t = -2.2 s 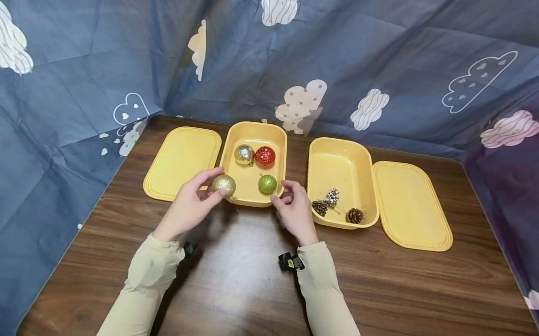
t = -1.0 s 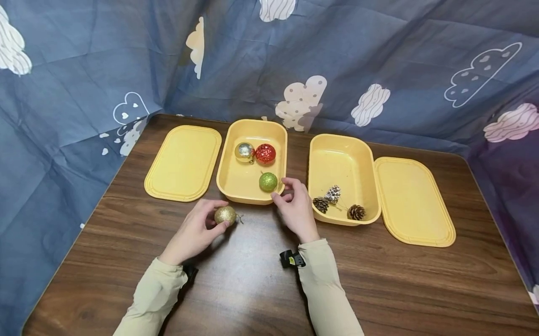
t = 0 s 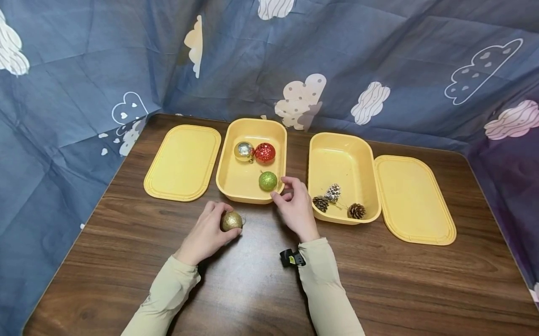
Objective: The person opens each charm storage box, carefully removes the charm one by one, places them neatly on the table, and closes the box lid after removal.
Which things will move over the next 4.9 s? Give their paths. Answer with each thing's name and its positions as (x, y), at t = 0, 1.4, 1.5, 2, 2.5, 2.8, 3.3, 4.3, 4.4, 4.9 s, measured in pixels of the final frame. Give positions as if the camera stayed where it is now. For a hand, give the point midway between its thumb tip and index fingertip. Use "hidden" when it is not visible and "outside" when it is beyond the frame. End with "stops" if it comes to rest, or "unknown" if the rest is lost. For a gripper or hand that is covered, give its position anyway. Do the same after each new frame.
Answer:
left hand: (245, 221) (233, 202) (228, 189) (228, 173) (230, 171) stops
right hand: (286, 187) (286, 186) (286, 186) (283, 185) (278, 177) (276, 176) (275, 177) (285, 172) (285, 172) (283, 179)

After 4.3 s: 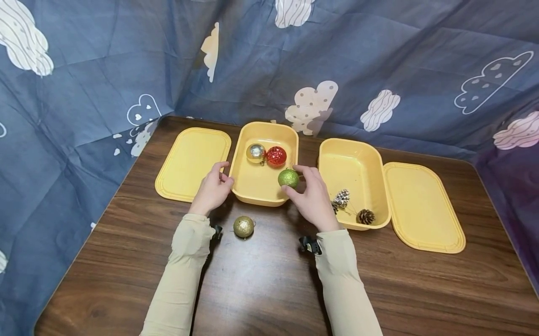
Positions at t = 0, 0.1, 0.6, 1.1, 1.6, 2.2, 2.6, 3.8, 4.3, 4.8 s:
green glitter ball ornament: (288, 179) (289, 179) (287, 184) (289, 192) (291, 197) (289, 206) (285, 214) (282, 229) stops
right hand: (296, 176) (297, 176) (295, 182) (296, 191) (298, 198) (296, 208) (293, 217) (289, 230) stops

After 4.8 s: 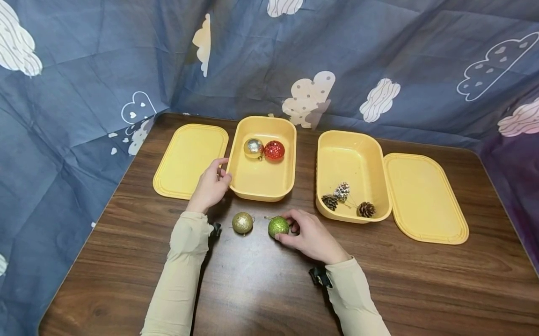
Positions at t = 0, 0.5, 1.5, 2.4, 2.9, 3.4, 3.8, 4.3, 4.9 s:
red textured ball ornament: (274, 151) (274, 151) (274, 151) (274, 151) (274, 151) (274, 151) (272, 152) (272, 155) (272, 163)
right hand: (286, 228) (287, 229) (289, 225) (294, 219) (300, 179) (282, 152) (279, 150) (276, 154) (276, 166)

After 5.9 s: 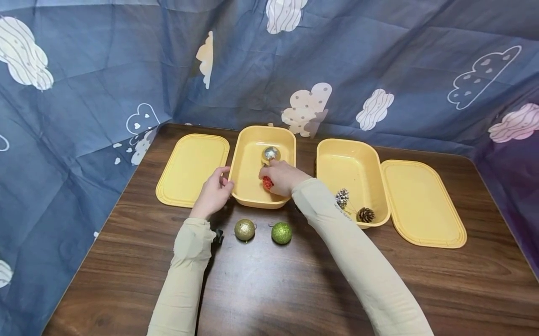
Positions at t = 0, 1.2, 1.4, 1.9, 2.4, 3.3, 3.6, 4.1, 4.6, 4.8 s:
red textured ball ornament: (269, 183) (273, 171) (276, 170) (282, 173) (289, 180) (303, 192) (307, 198) (317, 208) (322, 218) (321, 222)
right hand: (271, 183) (273, 172) (277, 169) (286, 173) (294, 180) (311, 192) (315, 197) (325, 207) (328, 218) (326, 224)

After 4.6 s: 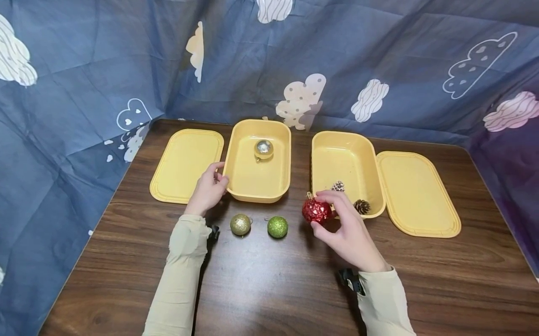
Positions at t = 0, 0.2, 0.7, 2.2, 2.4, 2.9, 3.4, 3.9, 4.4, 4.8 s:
red textured ball ornament: (317, 212) (316, 215) (317, 232) (317, 237) stops
right hand: (323, 212) (322, 218) (322, 233) (321, 234) (320, 233) (321, 230) (323, 228) (326, 226) (333, 220) (326, 191)

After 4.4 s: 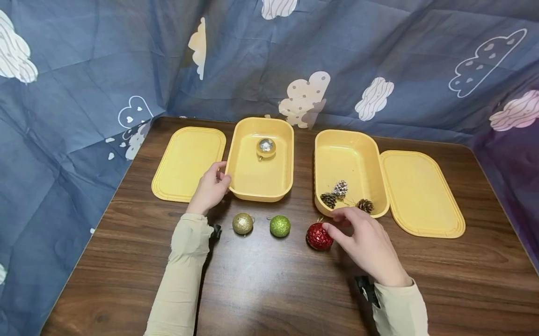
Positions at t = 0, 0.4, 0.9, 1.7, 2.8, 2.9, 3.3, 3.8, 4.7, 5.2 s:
shiny pale gold ball ornament: (266, 148) (266, 148) (266, 148) (265, 148) (265, 156) (266, 158) (266, 168) (263, 180) (266, 171) (275, 168)
right hand: (337, 220) (330, 190) (300, 163) (280, 153) (274, 157) (274, 158) (273, 169) (270, 181) (269, 173) (279, 170)

